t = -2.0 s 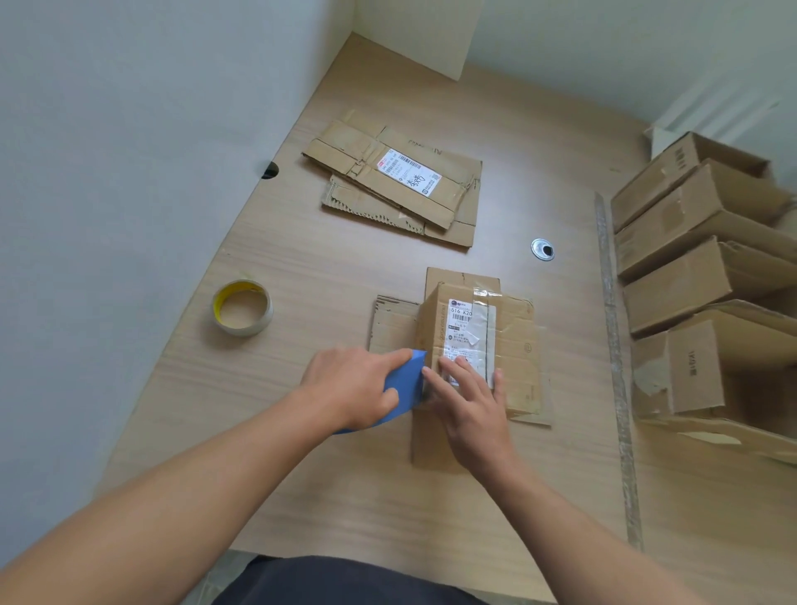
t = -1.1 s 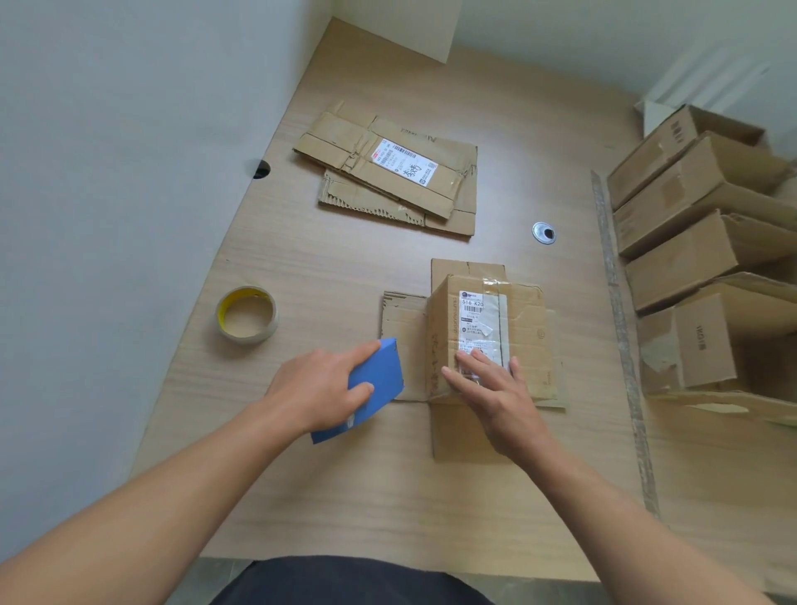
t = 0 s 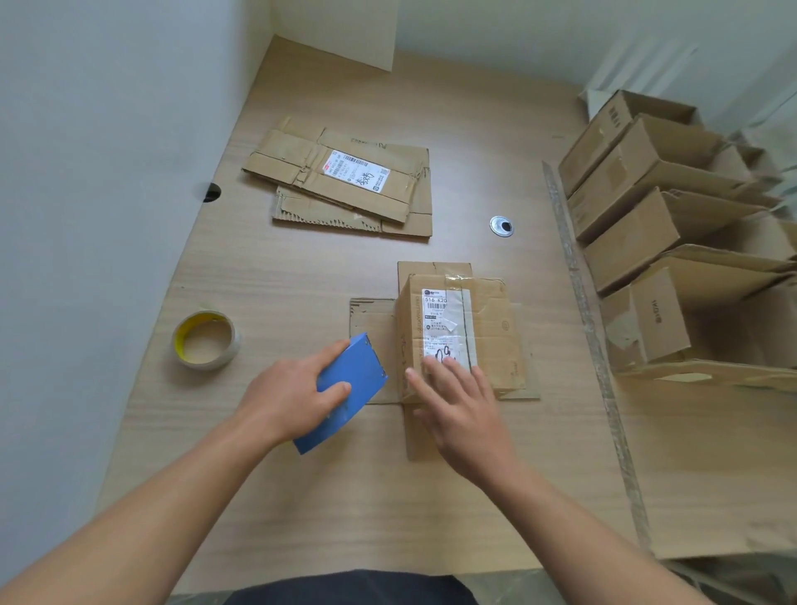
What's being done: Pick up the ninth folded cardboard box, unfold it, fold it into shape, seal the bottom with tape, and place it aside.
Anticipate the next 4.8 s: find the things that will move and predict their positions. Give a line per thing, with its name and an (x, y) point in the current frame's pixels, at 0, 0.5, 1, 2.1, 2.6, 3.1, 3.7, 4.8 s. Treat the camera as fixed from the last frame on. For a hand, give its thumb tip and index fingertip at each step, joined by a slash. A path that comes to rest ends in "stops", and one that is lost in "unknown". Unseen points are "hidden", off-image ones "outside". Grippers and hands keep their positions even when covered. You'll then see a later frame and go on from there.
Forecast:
blue tape dispenser: (345, 388) (343, 380) (348, 377) (346, 383) (319, 400) (322, 416) (359, 386) (404, 409)
cardboard box with label marked 09: (455, 339) (458, 340) (458, 345) (480, 368) (466, 385) (477, 344) (471, 342) (475, 352)
left hand: (341, 376)/(343, 332) (340, 370)/(342, 326) (347, 367)/(350, 323) (344, 377)/(340, 326) (315, 392)/(300, 345) (320, 405)/(296, 355) (355, 379)/(344, 329) (405, 443)/(415, 387)
right hand: (424, 409)/(416, 372) (417, 391)/(418, 367) (424, 388)/(440, 356) (432, 363)/(432, 330) (386, 369)/(403, 346) (448, 375)/(426, 346) (438, 377)/(432, 339) (457, 372)/(443, 331)

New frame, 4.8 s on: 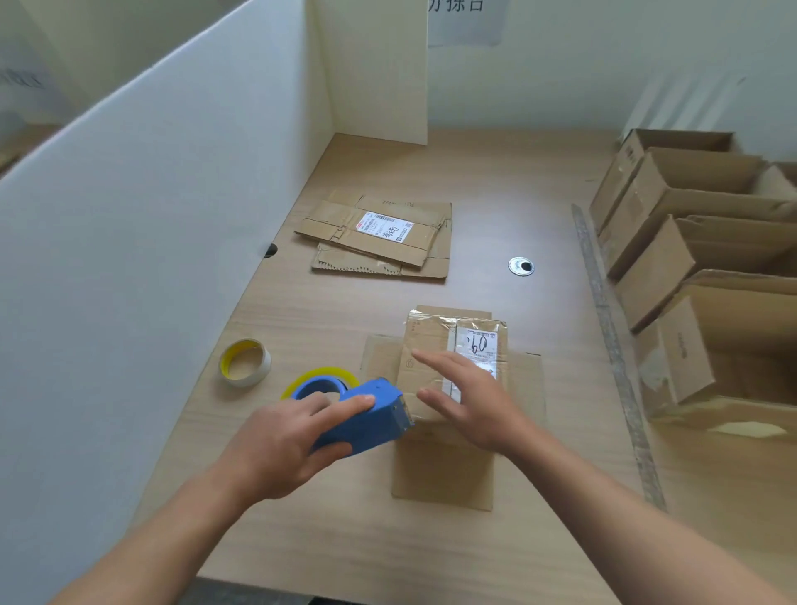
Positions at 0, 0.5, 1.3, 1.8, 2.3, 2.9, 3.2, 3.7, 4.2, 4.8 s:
blue tape dispenser: (355, 412) (380, 415) (372, 424) (372, 407) (372, 399) (373, 403) (373, 404) (370, 396) (355, 391) (285, 396)
cardboard box with label marked 09: (453, 374) (453, 374) (453, 374) (453, 374) (453, 374) (453, 373) (453, 373) (437, 365) (433, 358) (420, 351)
left hand: (352, 441)/(367, 393) (363, 448)/(392, 412) (347, 442)/(382, 385) (373, 404)/(402, 370) (385, 394)/(406, 366) (385, 395)/(405, 364) (385, 396)/(405, 364) (379, 392)/(397, 358) (369, 394)/(388, 360) (315, 401)/(341, 367)
right hand: (420, 388)/(411, 350) (418, 401)/(409, 385) (508, 424)/(522, 436) (513, 421)/(522, 442) (503, 422)/(508, 443) (505, 420)/(507, 436) (499, 424)/(501, 436) (490, 399)/(454, 368) (441, 404)/(428, 372) (440, 403)/(426, 369)

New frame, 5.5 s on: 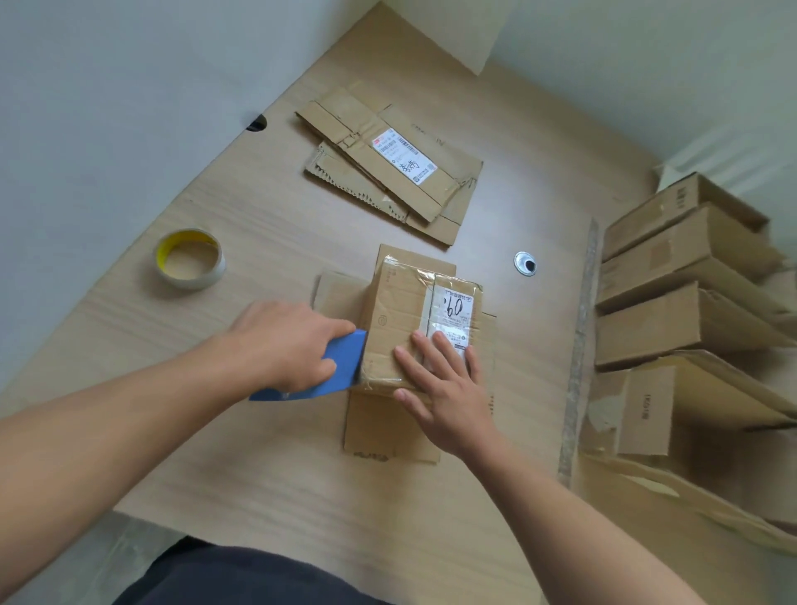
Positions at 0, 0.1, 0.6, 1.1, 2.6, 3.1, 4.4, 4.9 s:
blue tape dispenser: (330, 368) (333, 369) (268, 347) (242, 335) (231, 339) stops
cardboard box with label marked 09: (420, 334) (421, 334) (428, 349) (420, 351) (429, 339) (425, 338) (435, 352) (459, 358)
left hand: (333, 349)/(357, 315) (336, 352)/(353, 323) (291, 363)/(291, 312) (287, 361)/(279, 307) (372, 354)/(354, 323) (400, 286)/(403, 253) (380, 392)/(382, 330) (394, 378)/(383, 325)
right hand: (400, 387)/(400, 348) (396, 386)/(397, 347) (417, 378)/(432, 337) (444, 417)/(444, 387) (437, 393)/(475, 353) (469, 317)/(488, 289) (435, 424)/(473, 379) (487, 404)/(508, 373)

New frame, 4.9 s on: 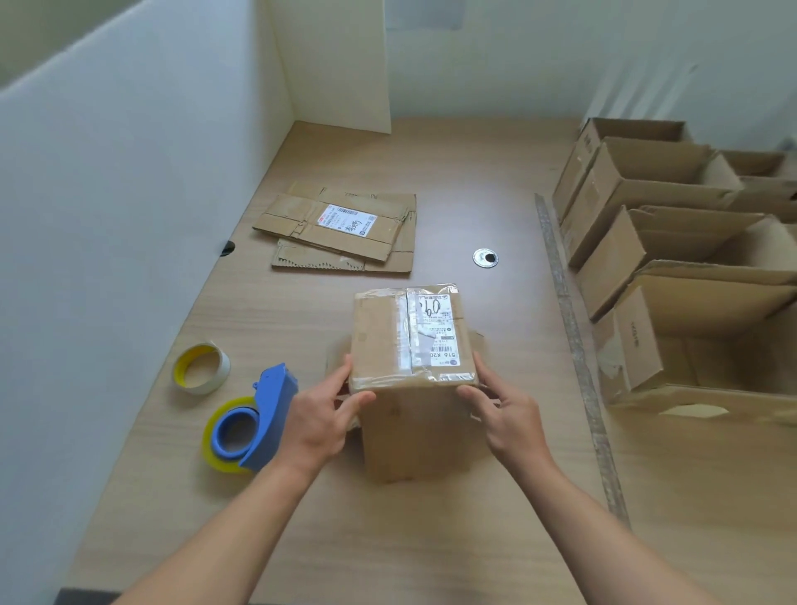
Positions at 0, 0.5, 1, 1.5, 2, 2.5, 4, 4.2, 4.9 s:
cardboard box with label marked 09: (412, 355) (404, 345) (401, 328) (406, 321) (418, 311) (419, 350) (416, 364) (416, 362) (412, 369)
left hand: (369, 394)/(347, 355) (358, 381)/(334, 355) (354, 348)/(339, 322) (415, 354)/(336, 298) (383, 356)/(350, 293) (381, 396)/(361, 345) (356, 335)/(358, 335) (345, 334)/(350, 334) (295, 381)/(309, 370)
right hand: (461, 387)/(471, 353) (458, 342)/(465, 312) (450, 353)/(447, 318) (442, 329)/(473, 284) (521, 279)/(480, 291) (482, 373)/(472, 355) (480, 307)/(464, 305) (491, 309)/(481, 298) (509, 381)/(505, 364)

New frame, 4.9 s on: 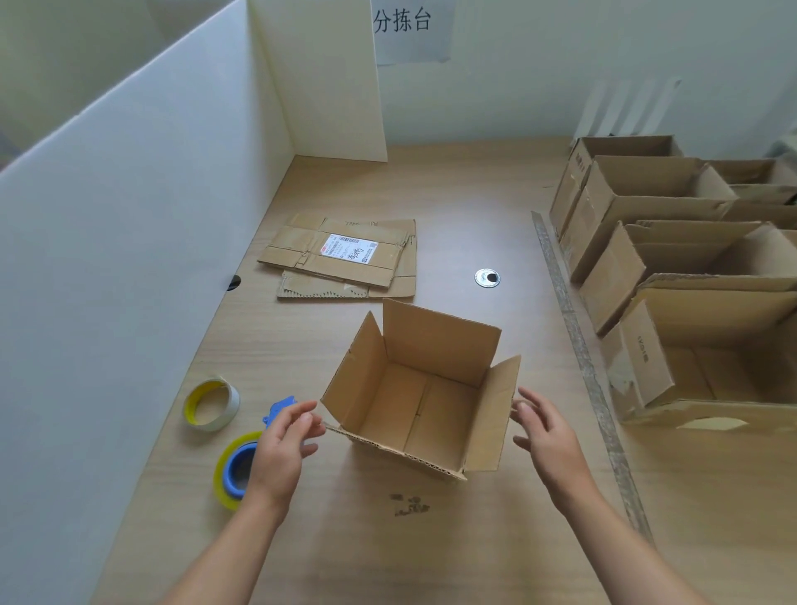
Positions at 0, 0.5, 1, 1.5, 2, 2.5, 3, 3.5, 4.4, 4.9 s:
cardboard box with label marked 09: (421, 397) (416, 383) (427, 383) (434, 415) (539, 495) outside outside outside outside outside
left hand: (304, 415)/(318, 403) (366, 422)/(358, 400) (387, 442)/(378, 418) (396, 438)/(389, 419) (434, 513)/(418, 455) (690, 601)/(680, 530) outside outside outside outside/(641, 554)
right hand: (519, 405)/(514, 387) (449, 463)/(482, 387) (460, 456)/(481, 400) (464, 470)/(507, 398) outside/(672, 558) outside outside outside outside outside

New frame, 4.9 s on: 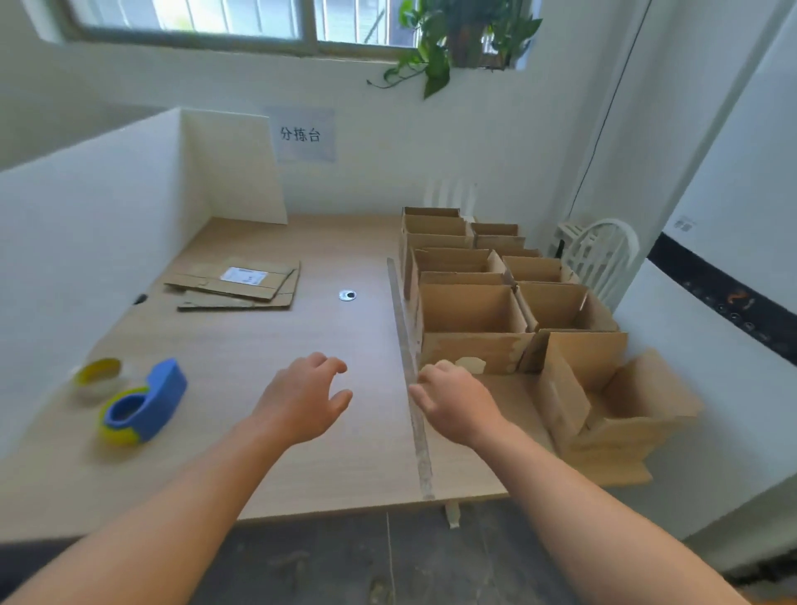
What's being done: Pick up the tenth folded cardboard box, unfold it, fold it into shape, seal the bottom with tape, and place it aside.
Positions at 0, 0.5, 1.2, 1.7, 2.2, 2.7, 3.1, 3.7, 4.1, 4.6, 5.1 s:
narrow cardboard box with red-marked label: (230, 278) (230, 278) (230, 278) (244, 289) (250, 303) (282, 324) (285, 362) (279, 369) stops
left hand: (349, 385)/(345, 360) (230, 355)/(226, 338) (176, 291)/(174, 287) (191, 279)/(182, 274) (199, 280)/(180, 279) (207, 303)/(197, 287) (216, 360)/(215, 350) (206, 377)/(206, 349) (217, 376)/(219, 358) (230, 350)/(221, 303) (226, 352)/(228, 343)
right hand: (411, 382)/(417, 382) (292, 341)/(300, 331) (247, 282)/(257, 284) (263, 276)/(283, 276) (276, 282)/(280, 281) (325, 324)/(323, 313) (323, 351)/(325, 329) (313, 350)/(323, 327) (311, 365)/(311, 350) (303, 355)/(328, 319) (307, 348)/(315, 325)

